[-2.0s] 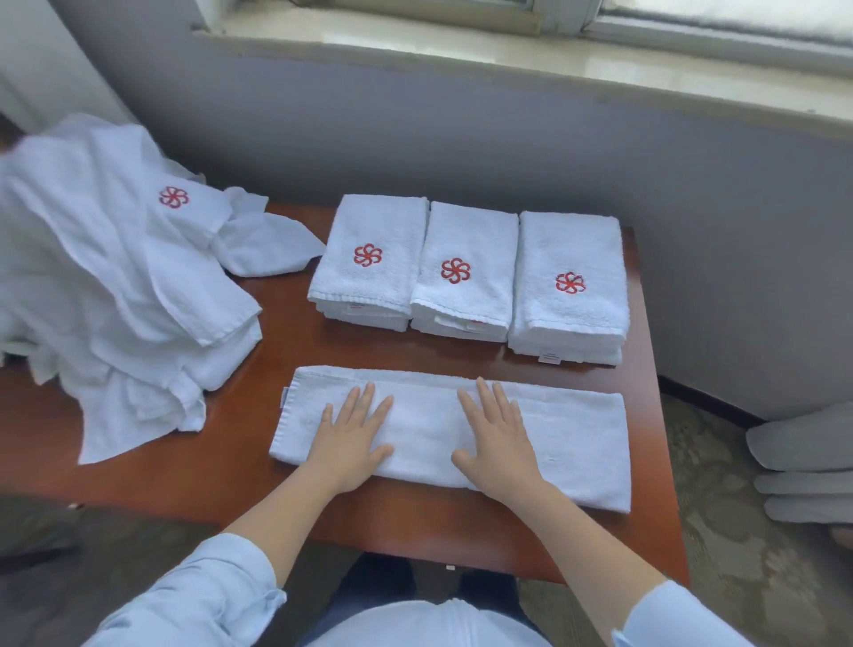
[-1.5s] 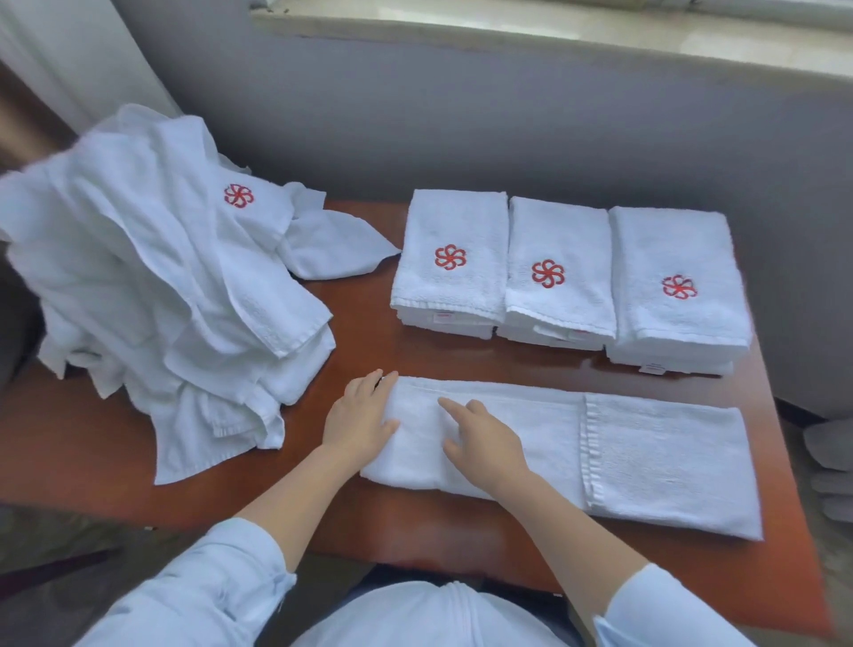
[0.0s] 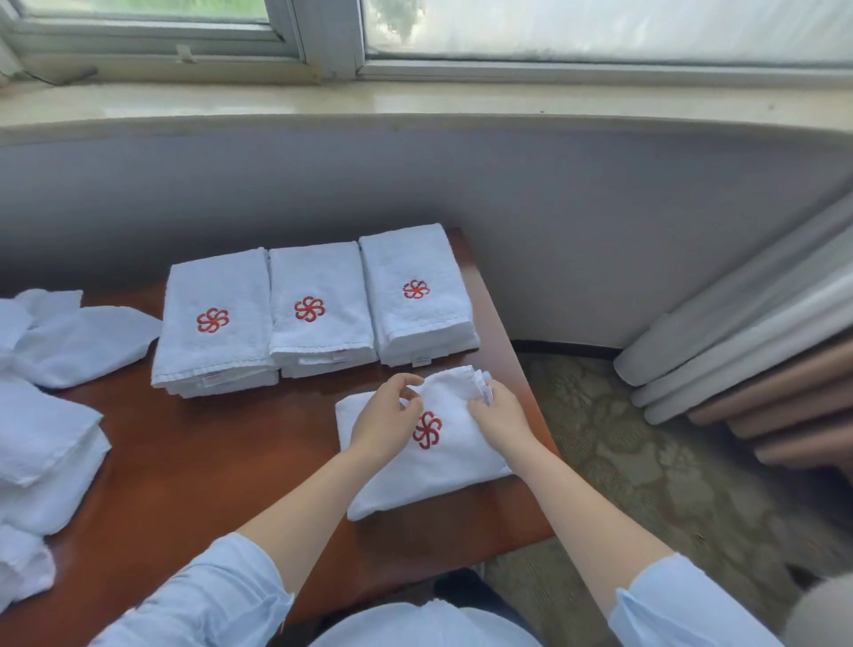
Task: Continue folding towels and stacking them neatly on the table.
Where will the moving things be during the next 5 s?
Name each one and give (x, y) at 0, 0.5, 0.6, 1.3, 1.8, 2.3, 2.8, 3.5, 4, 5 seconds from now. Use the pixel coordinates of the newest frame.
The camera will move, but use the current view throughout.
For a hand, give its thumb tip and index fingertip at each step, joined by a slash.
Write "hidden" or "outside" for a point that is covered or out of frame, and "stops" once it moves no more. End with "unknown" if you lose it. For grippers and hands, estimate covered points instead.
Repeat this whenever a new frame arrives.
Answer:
white towel with red flower emblem: (426, 444) (435, 436) (433, 437) (420, 455) (395, 485) (397, 492) (382, 504) (187, 411) (176, 293) (201, 300)
left hand: (418, 396)/(423, 381) (456, 435)/(451, 404) (453, 437)/(447, 401) (427, 508)/(426, 410) (351, 504)/(335, 451) (364, 532)/(339, 472) (345, 542)/(328, 473) (142, 458)/(116, 371) (145, 326)/(136, 257) (170, 333)/(169, 289)
right hand: (476, 406)/(465, 405) (490, 404)/(479, 362) (480, 414)/(459, 375) (467, 457)/(453, 393) (421, 482)/(427, 411) (436, 490)/(409, 435) (429, 501)/(397, 436) (248, 413)/(221, 334) (221, 307)/(214, 240) (245, 319)/(238, 287)

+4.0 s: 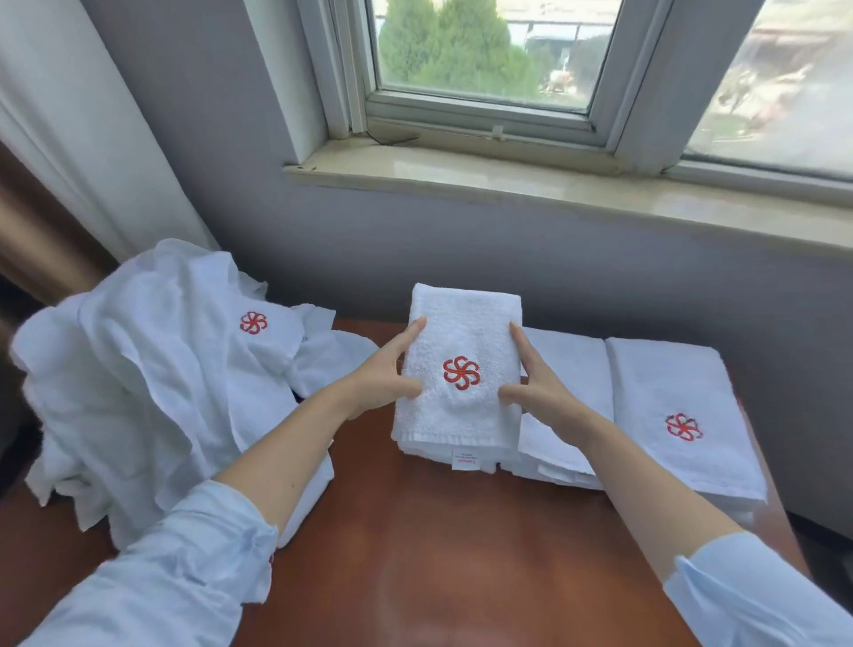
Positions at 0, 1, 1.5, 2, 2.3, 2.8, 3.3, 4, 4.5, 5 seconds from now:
white towel with red flower emblem: hidden hidden hidden hidden hidden (125, 417) (127, 442) (411, 632) outside outside
left hand: (423, 392)/(430, 322) (419, 391)/(427, 346) (360, 489)/(359, 420) (157, 588)/(144, 504) (91, 499)/(82, 430) (81, 372)/(87, 323) (170, 342)/(179, 349) (435, 509)/(405, 515) (563, 632)/(552, 617) (502, 630)/(505, 611)
right hand: (501, 400)/(503, 325) (495, 404)/(492, 365) (431, 468)/(409, 422) (284, 523)/(252, 476) (188, 454)/(173, 411) (155, 378)/(185, 357) (224, 347)/(213, 356) (516, 517)/(516, 519) outside (600, 626)/(581, 602)

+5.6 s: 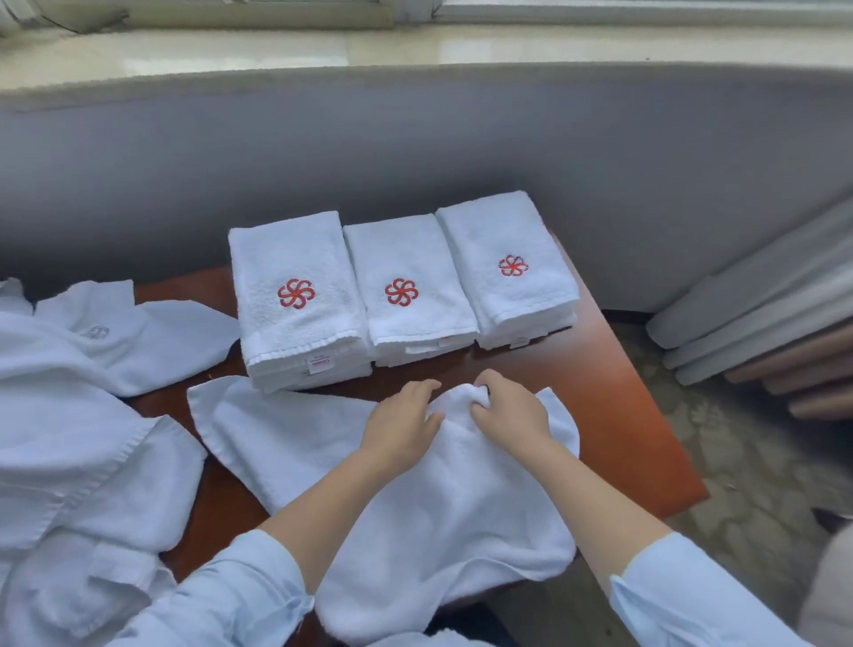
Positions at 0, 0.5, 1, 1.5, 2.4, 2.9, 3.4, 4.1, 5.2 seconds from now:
white towel with red flower emblem: (420, 494) (465, 479) (506, 464) (502, 466) (515, 464) (473, 466) (450, 478) (343, 537) (393, 514)
left hand: (439, 408)/(436, 378) (540, 408)/(531, 380) (567, 354)/(575, 335) (556, 435)/(564, 416) (303, 550)/(308, 525) (273, 545)/(284, 517) (266, 514)/(271, 509) (94, 601)/(99, 600) (495, 446)/(495, 419)
right hand: (481, 402)/(478, 393) (626, 369)/(636, 372) (652, 329)/(645, 326) (615, 426)/(593, 421) (346, 504)/(318, 500) (300, 510)/(305, 485) (239, 492)/(257, 499) (151, 497)/(139, 500) (570, 427)/(556, 417)

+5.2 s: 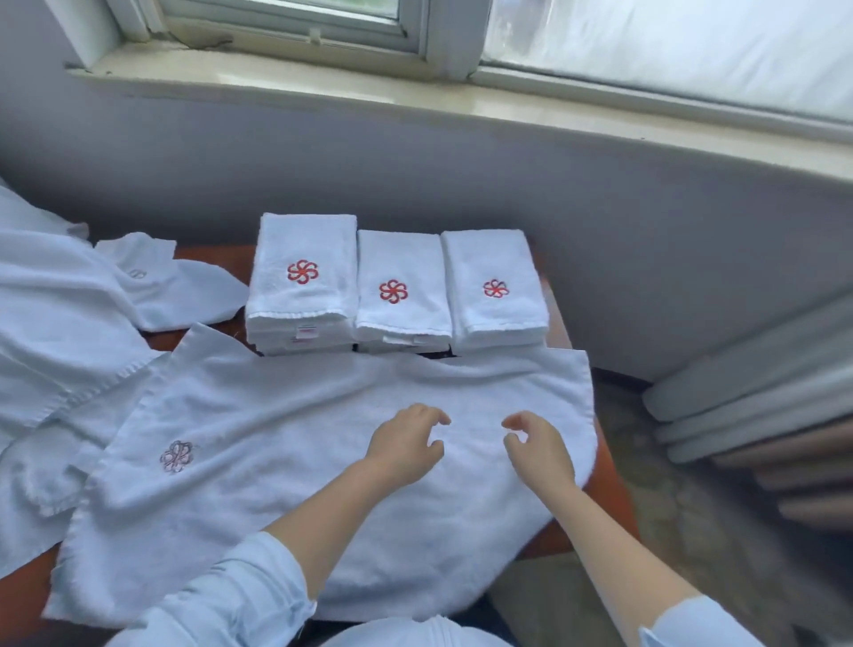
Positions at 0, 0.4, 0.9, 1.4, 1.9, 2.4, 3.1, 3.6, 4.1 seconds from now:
white towel with red flower emblem: (333, 474) (356, 467) (369, 464) (378, 463) (402, 455) (395, 453) (408, 447) (445, 433) (418, 459)
left hand: (438, 435)/(446, 415) (534, 461)/(533, 437) (537, 423)/(531, 425) (547, 378)/(542, 396) (573, 425)/(571, 432) (514, 376)/(507, 357) (507, 361)/(497, 361) (513, 321)/(512, 324) (519, 410)/(514, 411)
right hand: (512, 436)/(502, 425) (576, 442)/(587, 417) (576, 411)/(562, 399) (565, 446)/(560, 449) (618, 471)/(635, 483) (555, 369)/(547, 350) (581, 355)/(583, 354) (606, 307)/(598, 309) (594, 418)/(580, 414)

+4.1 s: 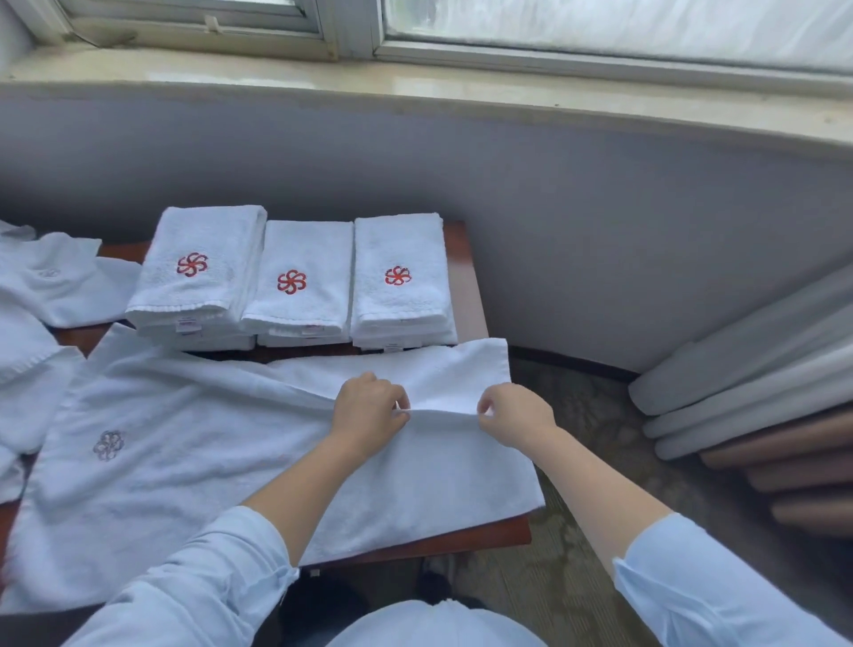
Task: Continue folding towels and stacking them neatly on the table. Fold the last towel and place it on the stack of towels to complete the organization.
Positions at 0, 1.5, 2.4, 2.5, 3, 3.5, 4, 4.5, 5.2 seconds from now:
white towel with red flower emblem: (287, 454) (302, 472) (269, 452) (254, 443) (252, 444) (270, 454) (291, 460) (284, 469) (274, 496)
left hand: (406, 403)/(405, 404) (219, 432)/(236, 410) (119, 413)/(108, 417) (108, 395)/(99, 399) (66, 374)/(73, 367) (138, 442)/(157, 421) (155, 468)/(179, 417) (138, 546)/(129, 481) (58, 605)/(59, 602)
right hand: (491, 412)/(481, 407) (289, 422)/(282, 390) (159, 377)/(167, 375) (144, 361)/(151, 363) (74, 458)/(78, 442) (209, 427)/(206, 418) (229, 479)/(247, 433) (224, 531)/(239, 468) (218, 579)/(220, 570)

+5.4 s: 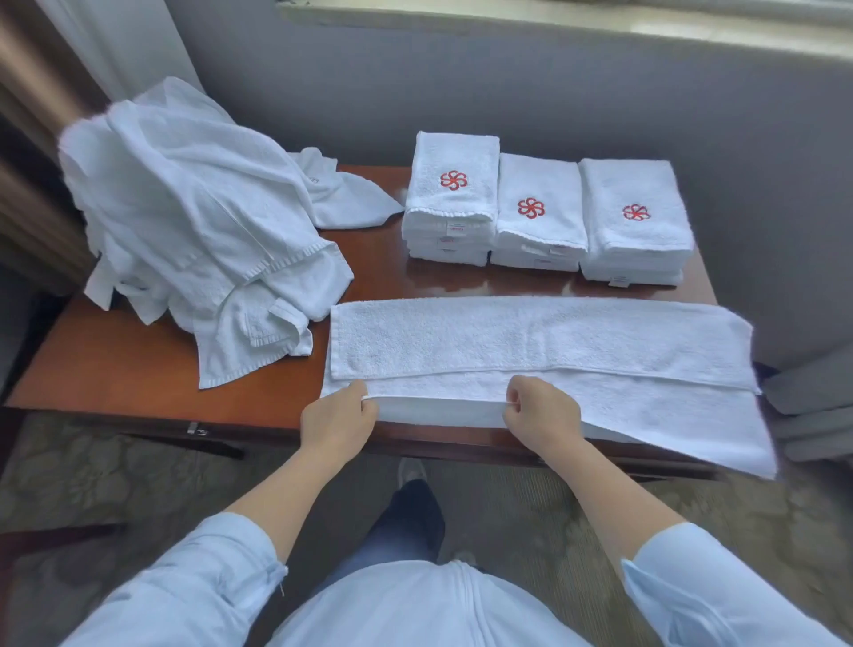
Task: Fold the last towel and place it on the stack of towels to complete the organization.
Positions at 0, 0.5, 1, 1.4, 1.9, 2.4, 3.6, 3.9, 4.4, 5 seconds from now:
white towel with red flower emblem: (546, 374) (537, 334) (541, 335) (527, 339) (522, 345) (534, 348) (556, 335) (537, 335) (554, 335) (578, 328)
left hand: (359, 396)/(358, 407) (358, 316)/(355, 325) (360, 318)/(378, 306) (456, 324)/(470, 303) (578, 359)/(606, 346) (626, 399)/(666, 382) (662, 321)/(649, 320) (672, 336)/(679, 310) (707, 355)/(706, 324) (714, 296)/(728, 310)
right hand: (518, 403)/(514, 403) (513, 308)/(503, 308) (502, 314)/(494, 313) (531, 341)/(529, 315) (650, 398)/(661, 378) (729, 462)/(715, 428) (801, 316)/(786, 296) (755, 346)/(774, 327) (776, 348)/(774, 349) (750, 292)/(741, 295)

